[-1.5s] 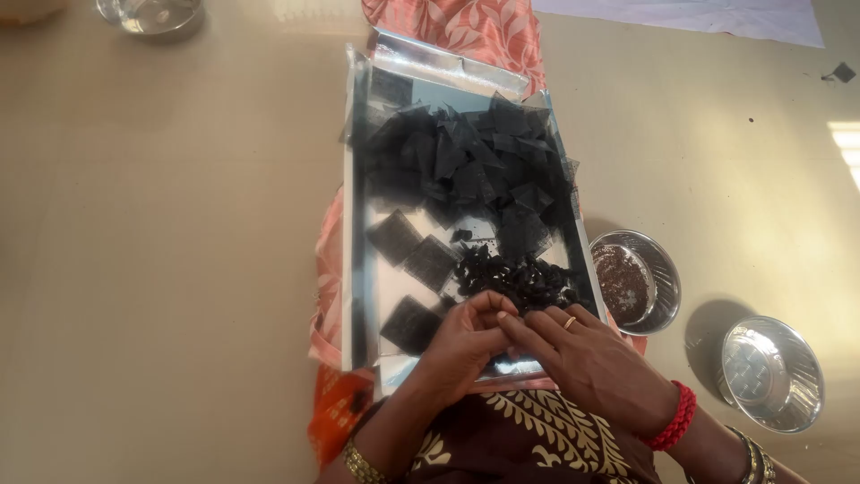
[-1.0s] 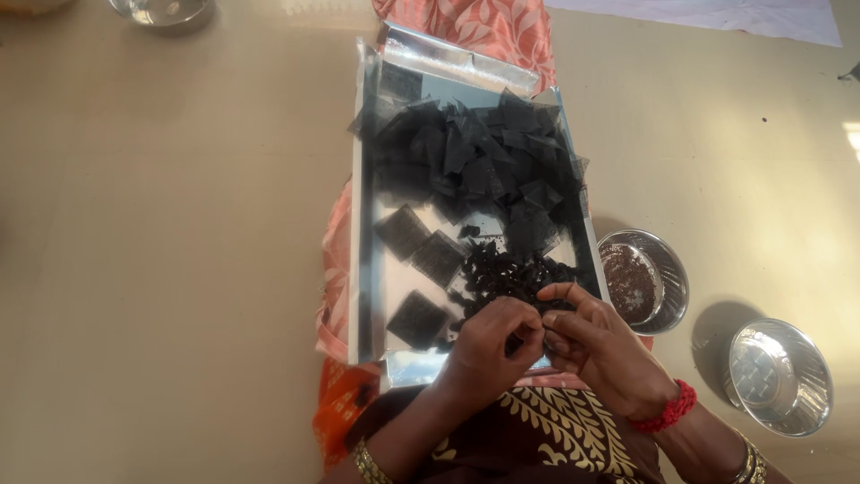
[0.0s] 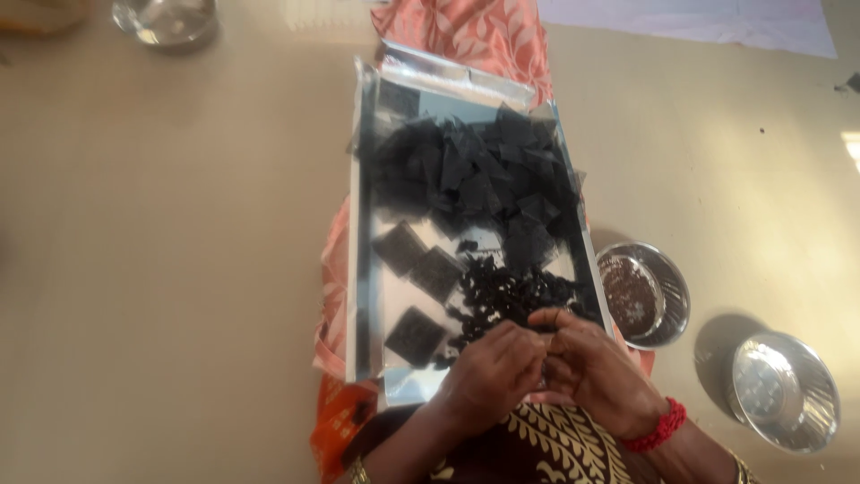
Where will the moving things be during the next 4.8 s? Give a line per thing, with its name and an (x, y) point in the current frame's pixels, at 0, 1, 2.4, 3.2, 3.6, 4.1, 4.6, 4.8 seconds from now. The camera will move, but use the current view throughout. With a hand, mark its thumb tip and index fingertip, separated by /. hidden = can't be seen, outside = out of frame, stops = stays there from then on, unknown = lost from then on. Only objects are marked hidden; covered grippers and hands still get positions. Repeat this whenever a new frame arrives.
black mesh piece: (544, 342) (526, 341) hidden hidden hidden hidden hidden hidden
black mesh piece: hidden hidden (526, 267) (531, 275) (531, 278) (452, 256) (440, 249) (442, 248)
pile of small black mesh bundles: (515, 296) (515, 296) (515, 296) (515, 296) (515, 296) (515, 296) (511, 312) (513, 323)
left hand: (541, 360)/(535, 360) (524, 352)/(520, 334) (526, 270)/(518, 260) (523, 271)/(528, 276) (521, 265)/(525, 265) (445, 256)/(449, 253) (432, 248)/(439, 237) (430, 246)/(437, 238)
right hand: (552, 336)/(532, 323) (541, 339)/(520, 312) (541, 268)/(537, 260) (546, 281)/(545, 274) (546, 284)/(546, 277) (541, 269)/(536, 257) (508, 265)/(486, 241) (499, 272)/(466, 239)

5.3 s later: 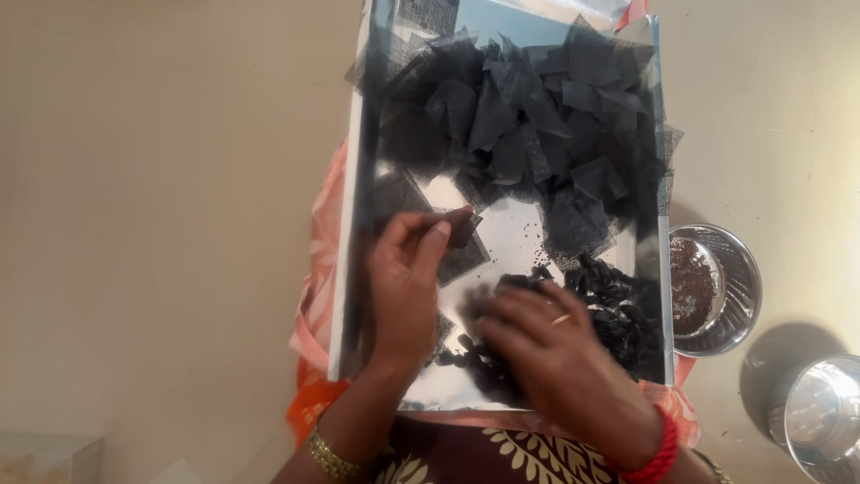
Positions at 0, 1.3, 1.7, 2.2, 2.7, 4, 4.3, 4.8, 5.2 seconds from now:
black mesh piece: (454, 229) (579, 315) (578, 312) (577, 312) (571, 315) (577, 314) (576, 308) (565, 304) (573, 314)
pile of small black mesh bundles: (580, 313) (579, 346) stops
left hand: (442, 225)/(450, 220) (569, 298)/(578, 295) (567, 295)/(578, 291) (564, 300)/(580, 292) (565, 300)/(584, 293) (561, 303)/(580, 294) (555, 295)/(575, 284) (552, 296)/(568, 280) (561, 313)/(576, 293)
right hand: (495, 368)/(476, 323) (693, 286)/(689, 272) (657, 303)/(649, 295) (684, 302)/(678, 292) (606, 320)/(590, 301) (726, 291)/(719, 276) (731, 276)/(734, 254) (573, 348)/(569, 313) (594, 342)/(600, 308)

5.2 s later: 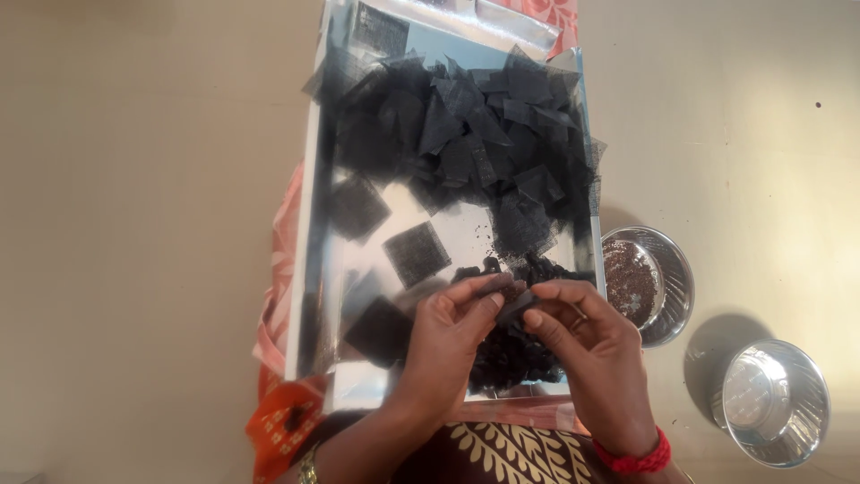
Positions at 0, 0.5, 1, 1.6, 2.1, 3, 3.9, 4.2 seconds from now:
black mesh piece: (512, 300) (508, 309) (505, 317) (502, 322) stops
left hand: (501, 299)/(514, 282) (499, 312)/(511, 296) (485, 312)/(499, 304) (481, 312)/(493, 309) (488, 321)/(499, 313) (497, 337)/(501, 329) (499, 337)/(499, 326) (494, 342)/(503, 318)
right hand: (531, 324)/(535, 293) (528, 319)/(528, 293) (530, 324)/(522, 299) (512, 352)/(506, 311) (523, 333)/(521, 323) (521, 331)/(509, 316) stops

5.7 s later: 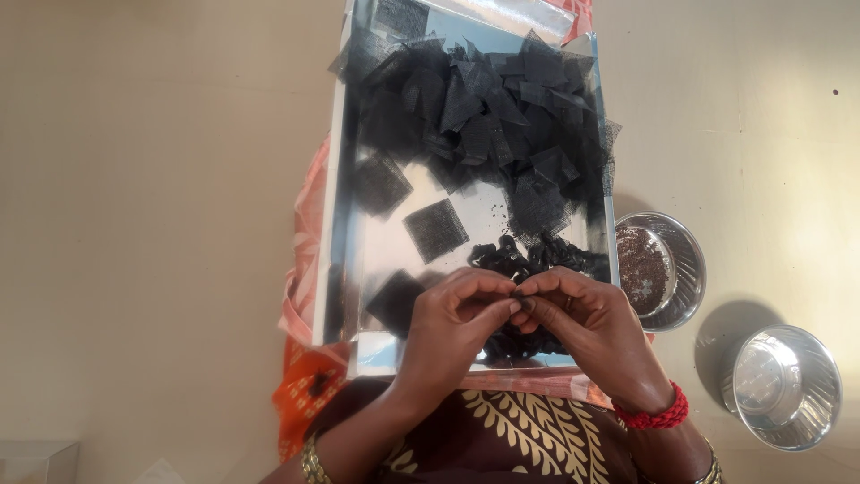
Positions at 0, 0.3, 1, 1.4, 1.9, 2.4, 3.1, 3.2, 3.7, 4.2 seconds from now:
black mesh piece: (520, 301) (523, 303) (512, 297) (515, 305) (507, 306) (530, 314) (505, 317) (523, 320) (517, 311) (527, 323)
left hand: (513, 307)/(516, 296) (511, 308)/(516, 297) (505, 302)/(512, 293) (507, 309)/(509, 297) (503, 306)/(504, 296) (520, 324)/(523, 320) (514, 327)/(513, 305) (516, 324)/(514, 309) (515, 318)/(506, 291) (519, 328)/(515, 306)
right hand: (531, 301)/(518, 291) (531, 303)/(517, 292) (525, 296)/(515, 288) (525, 310)/(519, 296) (520, 336)/(510, 304) (541, 312)/(538, 302) (535, 351)/(504, 298) (532, 351)/(512, 313) (548, 305)/(547, 254) (539, 344)/(506, 309)

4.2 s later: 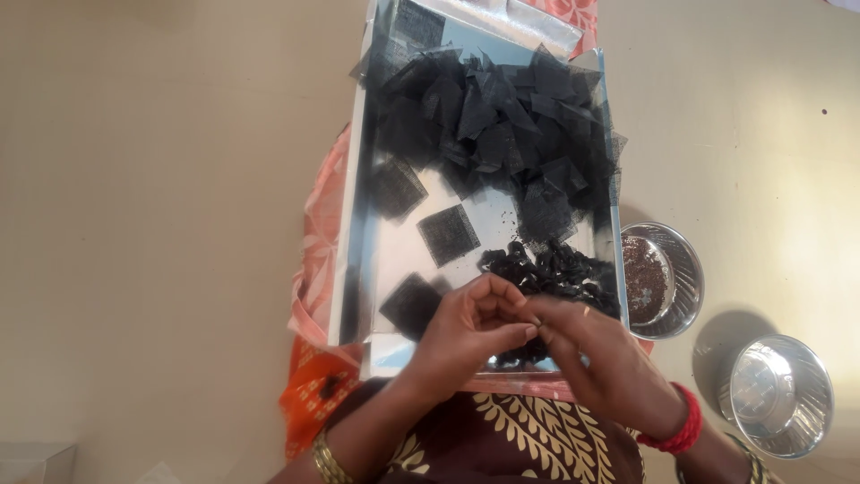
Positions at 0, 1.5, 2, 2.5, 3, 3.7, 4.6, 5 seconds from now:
black mesh piece: (535, 327) (540, 319) (524, 310) hidden hidden hidden hidden hidden
black mesh piece: hidden hidden (546, 210) (541, 208) (545, 210) (532, 263) (551, 298) (552, 295)
left hand: (528, 331)/(524, 310) (533, 336)/(531, 318) (526, 329)/(526, 305) (540, 270)/(549, 261) (520, 250)/(519, 232) (519, 255)/(529, 250) (547, 285)/(555, 281) (543, 284)/(558, 279)
right hand: (546, 347)/(515, 312) (554, 310)/(541, 296) (552, 217)/(573, 183) (547, 220)/(560, 190) (574, 219)/(573, 209) (555, 268)/(552, 256) (631, 299)/(628, 289) (648, 296)/(643, 290)

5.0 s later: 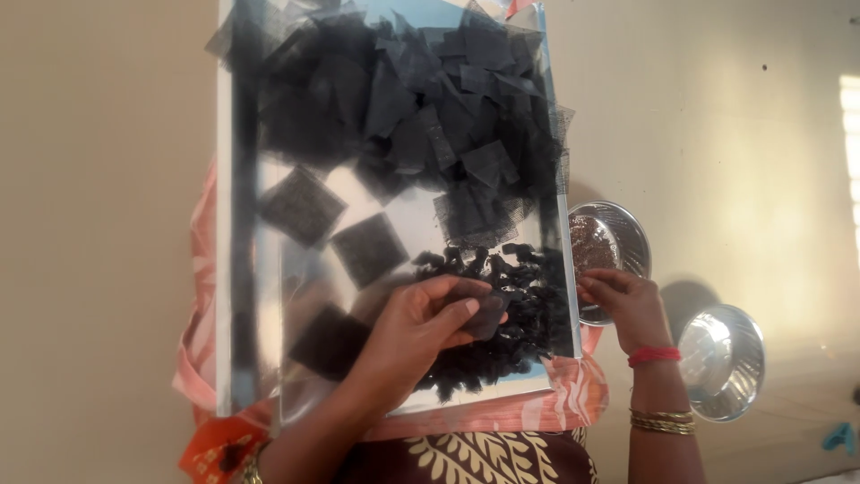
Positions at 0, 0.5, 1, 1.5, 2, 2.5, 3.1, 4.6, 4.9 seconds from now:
left hand: (472, 302)/(490, 292) (476, 302)/(493, 293) (467, 310)/(495, 298) (466, 309)/(491, 298) (456, 297)/(478, 278) (461, 304)/(482, 290) (463, 306)/(481, 297) (466, 313)/(472, 314) (467, 334)/(474, 312)
right hand: (593, 285)/(589, 278) (512, 312)/(496, 298) (504, 309)/(484, 293) (523, 307)/(509, 290) (580, 264)/(583, 239) (490, 334)/(481, 306) (500, 323)/(492, 312) (493, 319)/(483, 307) (505, 315)/(501, 303)

